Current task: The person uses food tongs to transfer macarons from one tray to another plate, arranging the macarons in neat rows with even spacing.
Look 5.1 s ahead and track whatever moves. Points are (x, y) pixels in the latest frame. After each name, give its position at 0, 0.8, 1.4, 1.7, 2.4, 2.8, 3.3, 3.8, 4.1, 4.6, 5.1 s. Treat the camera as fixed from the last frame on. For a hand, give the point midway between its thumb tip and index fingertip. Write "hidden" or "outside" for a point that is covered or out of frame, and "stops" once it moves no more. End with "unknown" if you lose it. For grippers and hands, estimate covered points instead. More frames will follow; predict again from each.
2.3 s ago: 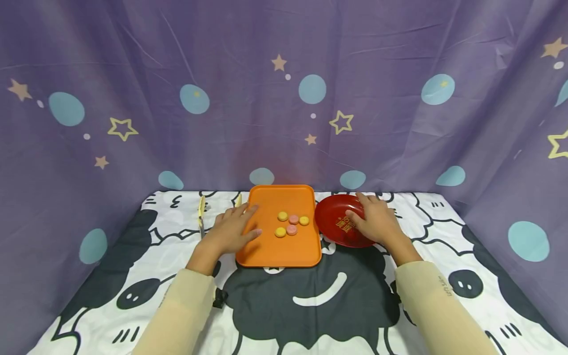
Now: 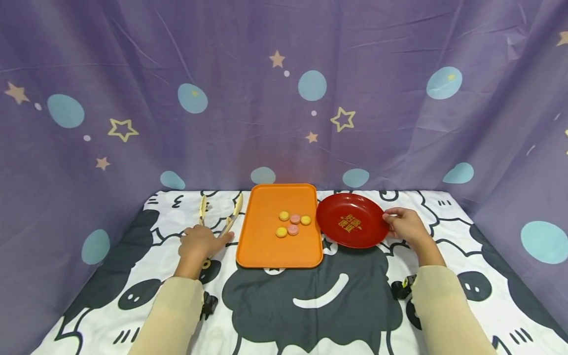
cream-tipped metal food tongs: (216, 228) (216, 226) (215, 222) (216, 215) (235, 207) (239, 212) (242, 217) stops
left hand: (208, 236) (208, 236) (202, 234) (206, 226) (221, 215) (225, 217) (226, 221) stops

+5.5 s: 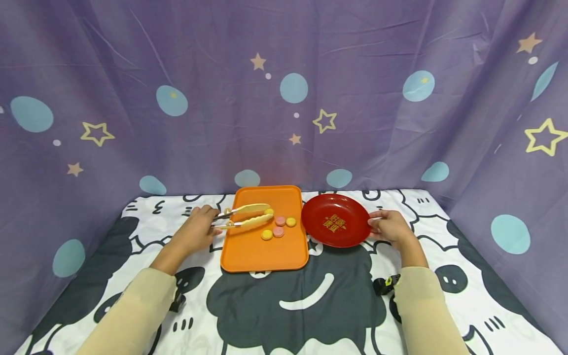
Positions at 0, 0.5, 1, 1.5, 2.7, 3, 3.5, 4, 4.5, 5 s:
cream-tipped metal food tongs: (230, 219) (240, 209) (255, 204) (271, 204) (286, 206) (287, 204) (277, 203) (262, 210) (243, 216) (223, 223)
yellow macaron: (269, 212) (279, 203) (295, 199) (311, 200) (320, 216) stops
left hand: (214, 221) (224, 212) (240, 208) (255, 207) (268, 208) (268, 206) (261, 206) (248, 211) (229, 218) (208, 226)

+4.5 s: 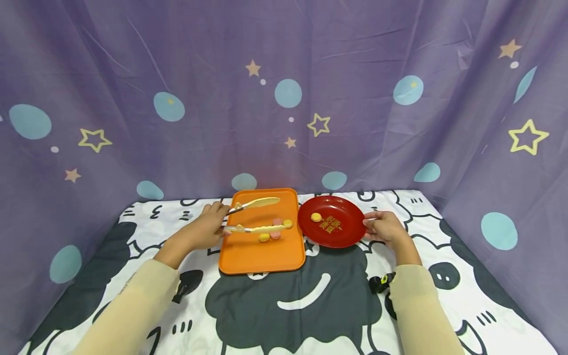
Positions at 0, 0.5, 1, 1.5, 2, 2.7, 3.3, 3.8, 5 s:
cream-tipped metal food tongs: (240, 218) (220, 225) (215, 233) (218, 234) (221, 235) (224, 237) (222, 234) (223, 227) (242, 206)
yellow macaron: (264, 238) (264, 238) (264, 238) (264, 238) (264, 238) (264, 236) (264, 233) (265, 224) (282, 205)
left hand: (226, 221) (205, 229) (200, 236) (202, 236) (204, 238) (206, 238) (205, 237) (205, 229) (226, 209)

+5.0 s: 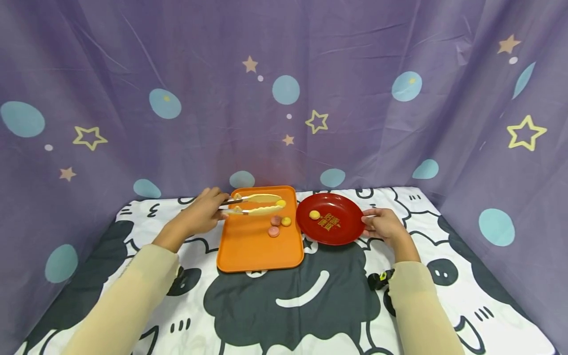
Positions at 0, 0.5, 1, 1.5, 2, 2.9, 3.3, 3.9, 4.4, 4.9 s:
cream-tipped metal food tongs: (240, 204) (252, 201) (264, 201) (278, 203) (286, 206) (291, 207) (286, 206) (259, 208) (241, 214) (231, 227)
yellow macaron: (280, 203) (293, 200) (305, 200) (317, 204) (325, 206) (325, 214) stops
left hand: (223, 207) (237, 205) (249, 204) (261, 206) (269, 208) (274, 210) (266, 209) (243, 211) (225, 218) (215, 231)

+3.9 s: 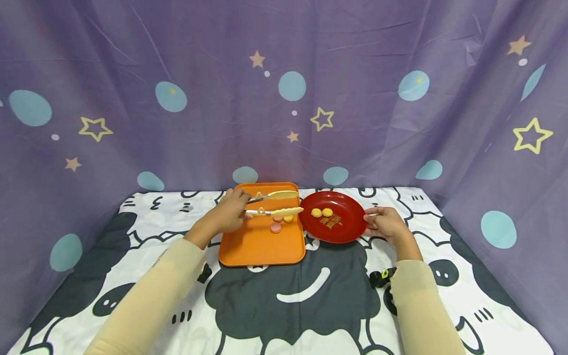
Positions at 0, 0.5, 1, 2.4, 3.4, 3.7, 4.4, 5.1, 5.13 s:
cream-tipped metal food tongs: (262, 204) (244, 210) (233, 222) (237, 225) (237, 225) (237, 222) (246, 212) (264, 203) (265, 203)
pink macaron: (275, 228) (275, 228) (275, 228) (275, 228) (275, 225) (276, 222) (285, 209) (303, 203) (304, 203)
left hand: (246, 206) (228, 213) (218, 225) (221, 228) (220, 229) (222, 227) (230, 216) (249, 208) (250, 207)

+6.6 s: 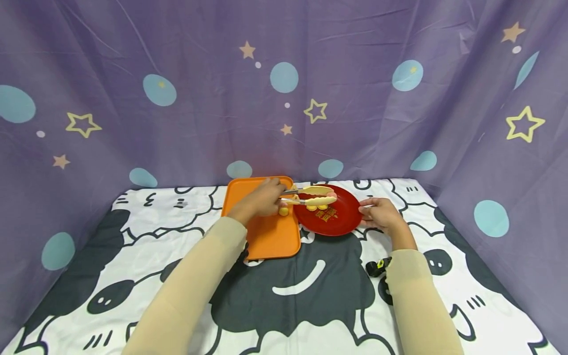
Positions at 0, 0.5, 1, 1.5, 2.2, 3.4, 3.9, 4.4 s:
cream-tipped metal food tongs: (297, 195) (300, 197) (300, 200) (300, 199) (285, 195) (239, 204) (232, 209) (234, 212)
left hand: (280, 198) (284, 201) (284, 202) (285, 202) (270, 198) (224, 208) (218, 212) (219, 214)

